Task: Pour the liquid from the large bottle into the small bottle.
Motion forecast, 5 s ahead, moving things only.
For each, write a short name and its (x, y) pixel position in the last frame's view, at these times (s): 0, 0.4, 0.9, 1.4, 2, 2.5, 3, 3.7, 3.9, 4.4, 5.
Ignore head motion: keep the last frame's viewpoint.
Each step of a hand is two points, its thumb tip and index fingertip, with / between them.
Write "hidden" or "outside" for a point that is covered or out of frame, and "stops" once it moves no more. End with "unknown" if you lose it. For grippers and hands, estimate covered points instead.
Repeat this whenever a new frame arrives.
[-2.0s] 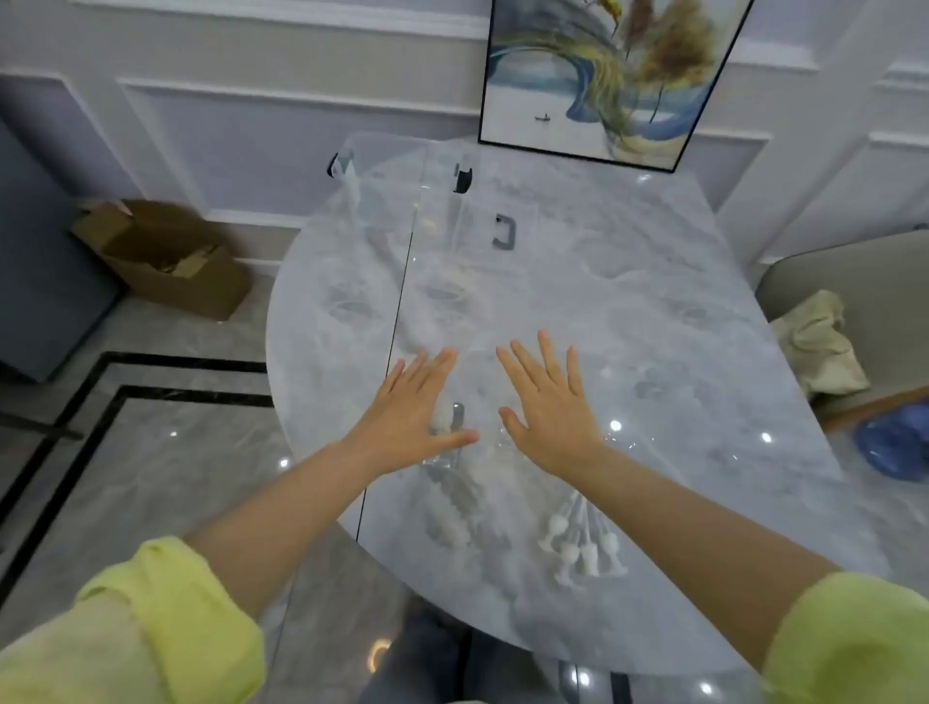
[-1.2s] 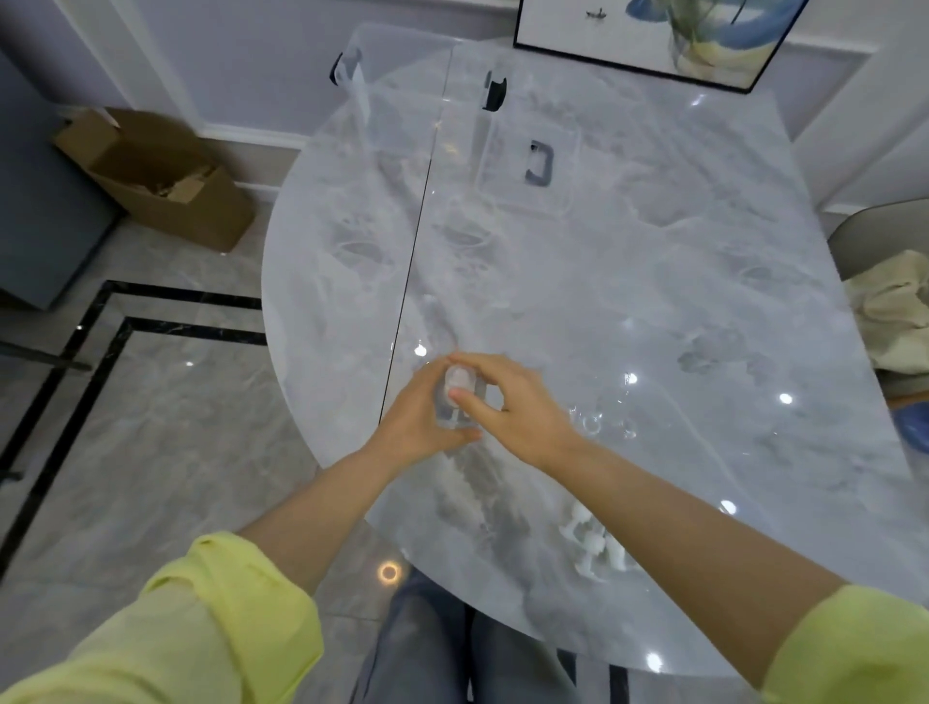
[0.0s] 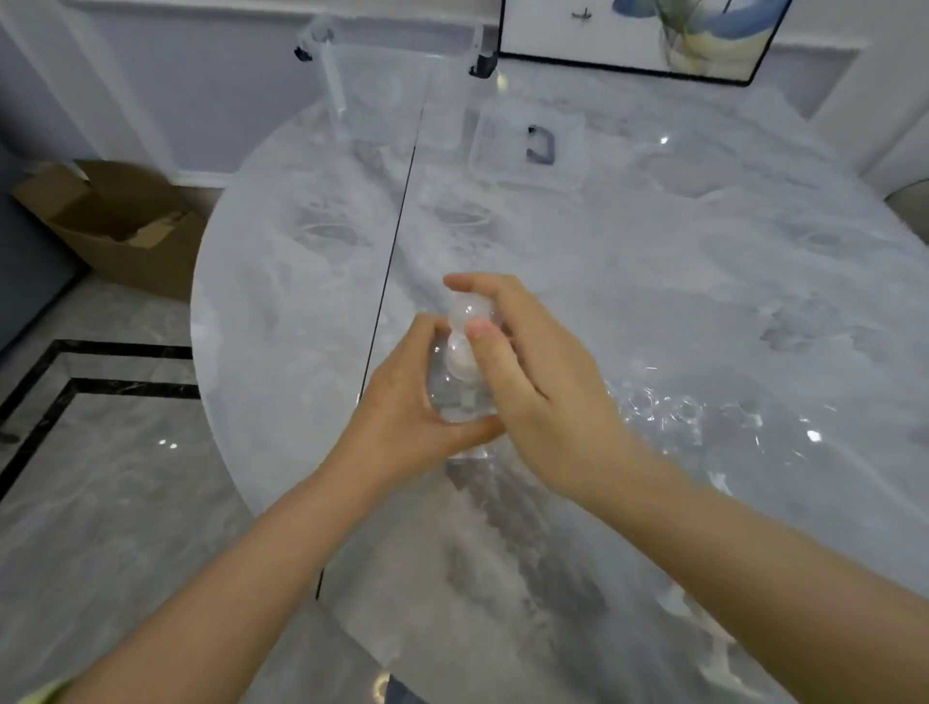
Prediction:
large clear pump bottle with red label: (463, 380) (464, 479) (488, 596) (490, 554) (486, 537) (491, 542) (493, 537) (512, 541) (512, 548) (500, 580) (488, 581)
small clear open bottle: hidden hidden hidden (590, 440) (587, 417) (612, 545) (587, 548) (615, 498) (612, 494) (593, 474) (570, 455)
left hand: (511, 416)/(474, 344) (522, 463)/(463, 387) (543, 535)/(476, 484) (548, 546)/(487, 431) (540, 538)/(486, 435) (552, 539)/(487, 431) (554, 532)/(486, 432) (476, 419)/(503, 363) (526, 389)/(571, 383) (559, 407)/(552, 411) (539, 414)/(510, 411)
right hand: (476, 318)/(444, 283) (481, 358)/(448, 327) (500, 460)/(466, 409) (635, 443)/(639, 364) (570, 422)/(577, 334) (572, 565)/(593, 501) (560, 596)/(574, 506) (599, 539)/(589, 495) (593, 533)/(590, 504) (584, 522)/(571, 478) (549, 482)/(539, 427)

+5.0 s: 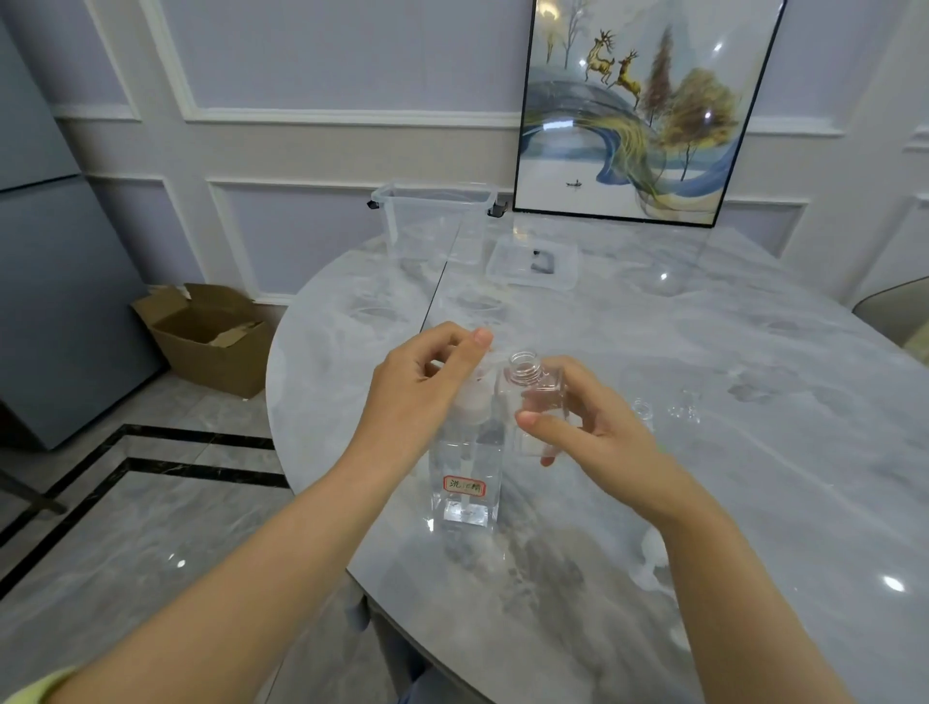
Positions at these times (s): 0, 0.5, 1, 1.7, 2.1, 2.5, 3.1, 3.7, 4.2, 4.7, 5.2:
small clear open bottle: (534, 404) (549, 413) (544, 413) (541, 414) (544, 410) (549, 418) stops
left hand: (494, 323)/(489, 360) (483, 328)/(486, 368) (472, 325)/(494, 370) (529, 285)/(530, 349) (526, 301)/(524, 363) (535, 308)/(530, 375) stops
right hand: (517, 414)/(510, 376) (536, 428)/(534, 395) (521, 421)/(533, 368) (527, 448)/(534, 410) (532, 443)/(534, 402) (536, 442)/(536, 399) (533, 443)/(542, 403) stops

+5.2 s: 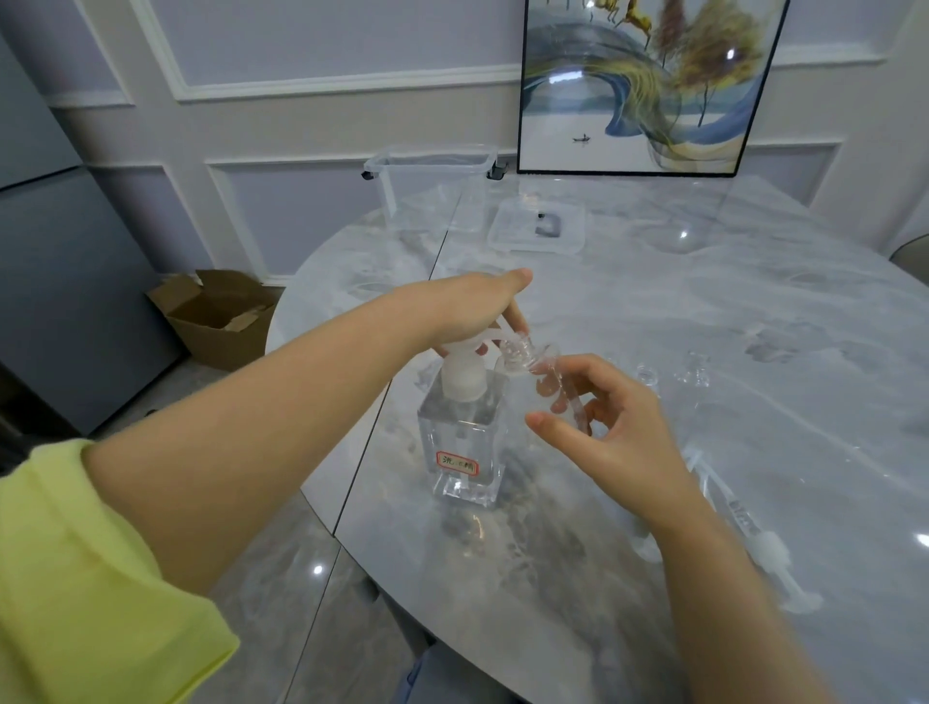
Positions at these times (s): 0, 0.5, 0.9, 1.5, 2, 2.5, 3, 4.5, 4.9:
left hand: (528, 269)/(527, 338) (525, 269)/(528, 337) (529, 274)/(534, 339) (534, 272)/(534, 338) (529, 271)/(528, 336) (540, 215)/(536, 272) (514, 244)/(516, 312) (531, 256)/(529, 320) (533, 258)/(530, 314)

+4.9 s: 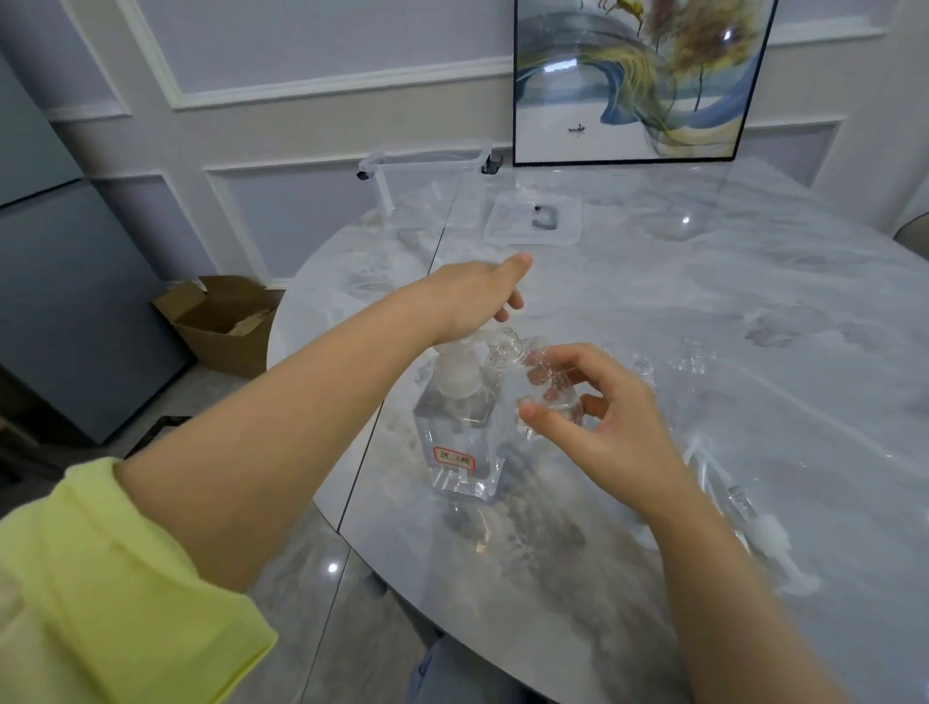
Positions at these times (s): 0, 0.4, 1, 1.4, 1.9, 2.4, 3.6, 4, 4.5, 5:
left hand: (523, 252)/(523, 308) (525, 259)/(521, 318) (527, 253)/(522, 312) (528, 255)/(519, 317) (524, 252)/(518, 312) (522, 245)/(518, 306) (493, 193)/(513, 252) (504, 241)/(506, 296) (516, 246)/(513, 299) (531, 255)/(522, 311)

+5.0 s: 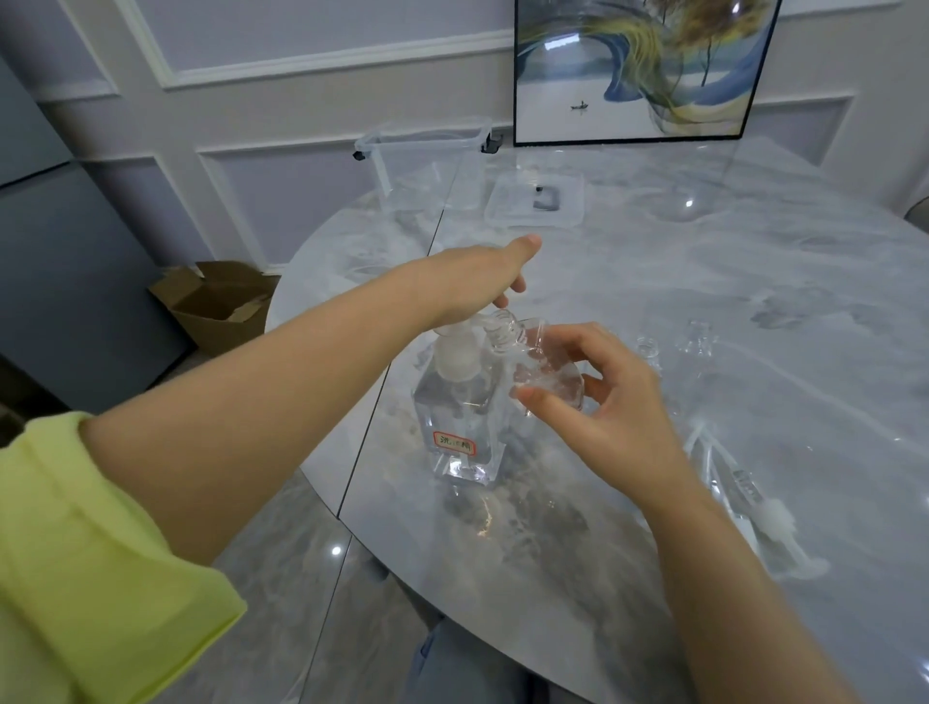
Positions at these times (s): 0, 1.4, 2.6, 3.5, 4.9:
right hand: (514, 389)/(528, 340) (516, 387)/(530, 347) (517, 391)/(535, 356) (517, 396)/(534, 360) (521, 388)/(536, 349)

